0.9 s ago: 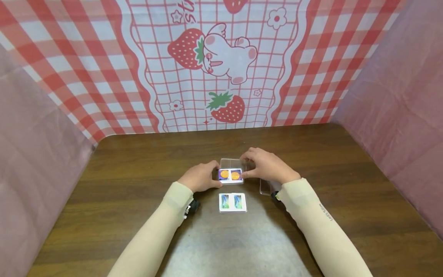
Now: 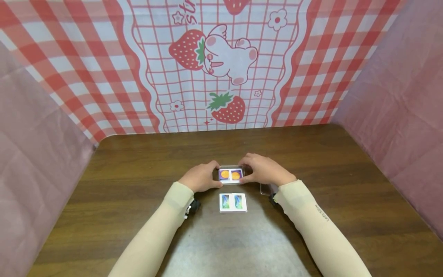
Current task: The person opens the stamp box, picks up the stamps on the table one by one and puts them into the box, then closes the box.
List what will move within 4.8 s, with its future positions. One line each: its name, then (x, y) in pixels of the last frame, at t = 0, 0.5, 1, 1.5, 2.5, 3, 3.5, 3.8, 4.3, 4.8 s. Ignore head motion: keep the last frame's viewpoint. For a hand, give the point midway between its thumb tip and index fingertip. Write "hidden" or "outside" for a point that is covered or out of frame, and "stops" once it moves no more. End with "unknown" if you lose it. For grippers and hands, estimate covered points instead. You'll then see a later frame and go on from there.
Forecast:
left hand: (226, 175) (227, 174) (227, 175) (227, 176) (228, 176) (228, 175) (225, 171) (225, 169) (225, 181) (228, 202)
right hand: (242, 175) (242, 175) (242, 175) (243, 175) (247, 170) (250, 167) stops

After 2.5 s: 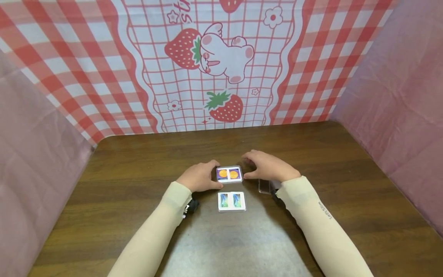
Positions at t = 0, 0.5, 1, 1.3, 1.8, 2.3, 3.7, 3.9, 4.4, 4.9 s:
box with green and blue stamps: (231, 201) (231, 201) (231, 201) (231, 201) (231, 201) (231, 201) (227, 188) stops
left hand: (226, 175) (226, 174) (224, 170) (223, 169) (223, 180) (226, 200) (223, 191) stops
right hand: (246, 169) (248, 166) (249, 166) (249, 166) (250, 166) (250, 165) (271, 165) (274, 170) (282, 187) (282, 186)

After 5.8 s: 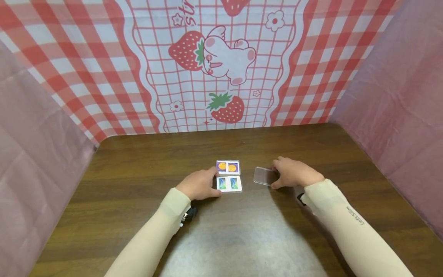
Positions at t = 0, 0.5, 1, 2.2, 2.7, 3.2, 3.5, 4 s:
clear plastic lid: (267, 177) (263, 167) (251, 156) (234, 166) (230, 182) (229, 184) (228, 184) hidden
right hand: (276, 179) (273, 171) (261, 158) (245, 169) (240, 182) (239, 185) (239, 185) unknown

